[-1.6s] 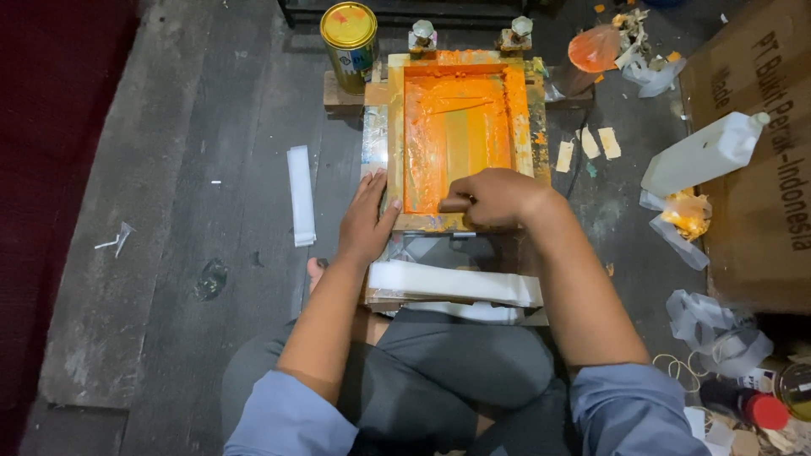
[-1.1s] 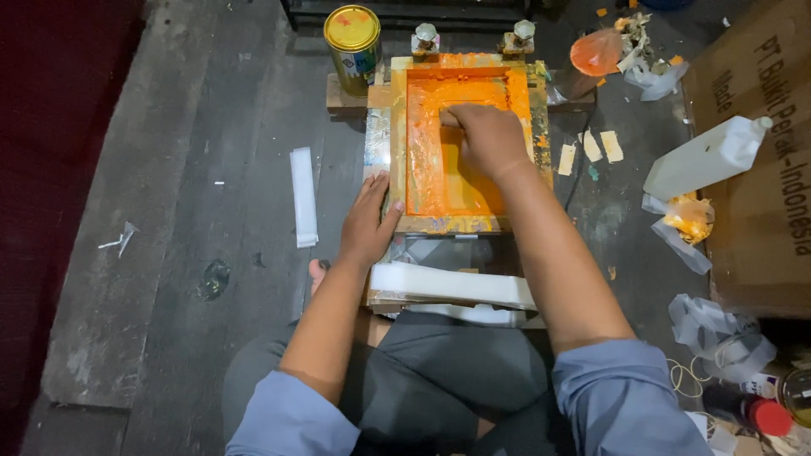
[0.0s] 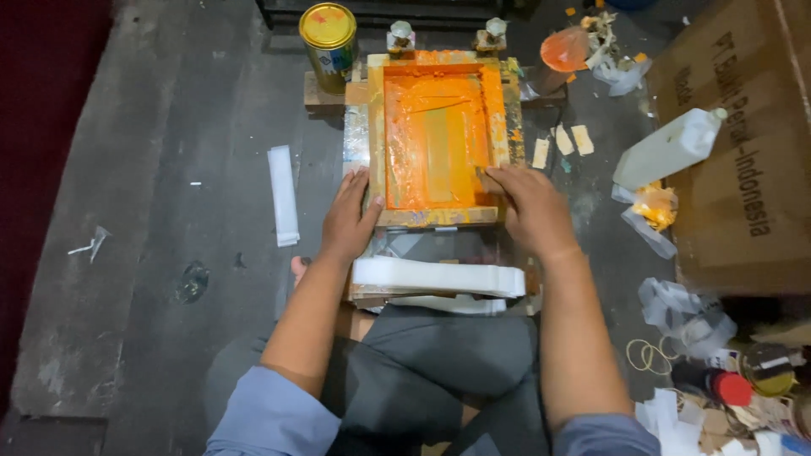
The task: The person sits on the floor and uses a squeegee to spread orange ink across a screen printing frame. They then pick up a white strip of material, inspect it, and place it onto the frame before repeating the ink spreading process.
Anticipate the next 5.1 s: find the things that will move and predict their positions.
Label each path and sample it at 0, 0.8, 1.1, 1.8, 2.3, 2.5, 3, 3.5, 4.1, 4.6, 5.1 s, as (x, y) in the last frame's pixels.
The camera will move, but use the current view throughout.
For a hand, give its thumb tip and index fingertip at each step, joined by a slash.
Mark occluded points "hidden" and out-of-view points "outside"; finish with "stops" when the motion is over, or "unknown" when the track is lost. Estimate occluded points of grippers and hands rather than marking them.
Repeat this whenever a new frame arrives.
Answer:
wooden squeegee: (497, 181) (500, 186) (497, 188) (517, 147) (530, 110) (532, 101) (539, 93) (537, 101) (529, 126) (512, 171) (498, 189)
wooden screen printing frame with orange ink: (438, 137) (438, 137) (438, 137) (436, 121) (441, 97) (441, 92) (441, 87) (445, 93) (443, 106) (442, 124) (437, 136)
translucent white strip: hidden hidden hidden (448, 209) (449, 186) (449, 177) (440, 181) (447, 209) (459, 239) (454, 176) (442, 178)
left hand: (381, 196)/(367, 173) (373, 213)/(369, 201) (378, 220)/(358, 193) (387, 231)/(376, 206) (438, 240)/(441, 213) (446, 230)/(450, 202) (422, 233)/(424, 227) (391, 230)/(404, 216) (379, 227)/(390, 216) (381, 217)/(377, 206) (393, 223)/(389, 208)
right hand: (515, 203)/(490, 173) (488, 229)/(479, 178) (481, 228)/(481, 175) (494, 193)/(501, 162) (495, 154)/(514, 127) (500, 143)/(523, 109) (502, 135)/(551, 101) (501, 139)/(547, 104) (496, 171)/(534, 130) (489, 211)/(507, 154) (479, 228)/(477, 168)

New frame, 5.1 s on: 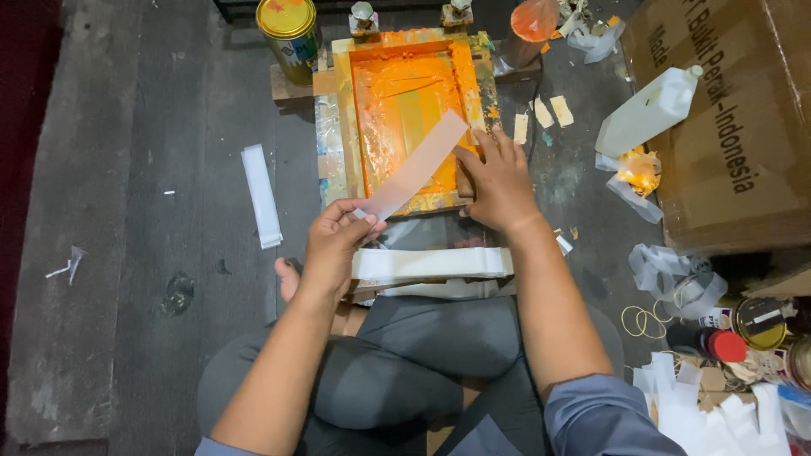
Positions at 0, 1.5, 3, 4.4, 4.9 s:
translucent white strip: (417, 167) (422, 164) (456, 194) stops
left hand: (373, 218)/(368, 203) (414, 241)/(406, 229) (431, 270)/(417, 259) (421, 261)/(422, 238) (417, 255)/(419, 239)
right hand: (463, 214)/(456, 153) (424, 176)/(418, 151) (490, 135)/(482, 126) (492, 137)/(476, 116) (488, 139)/(470, 117)

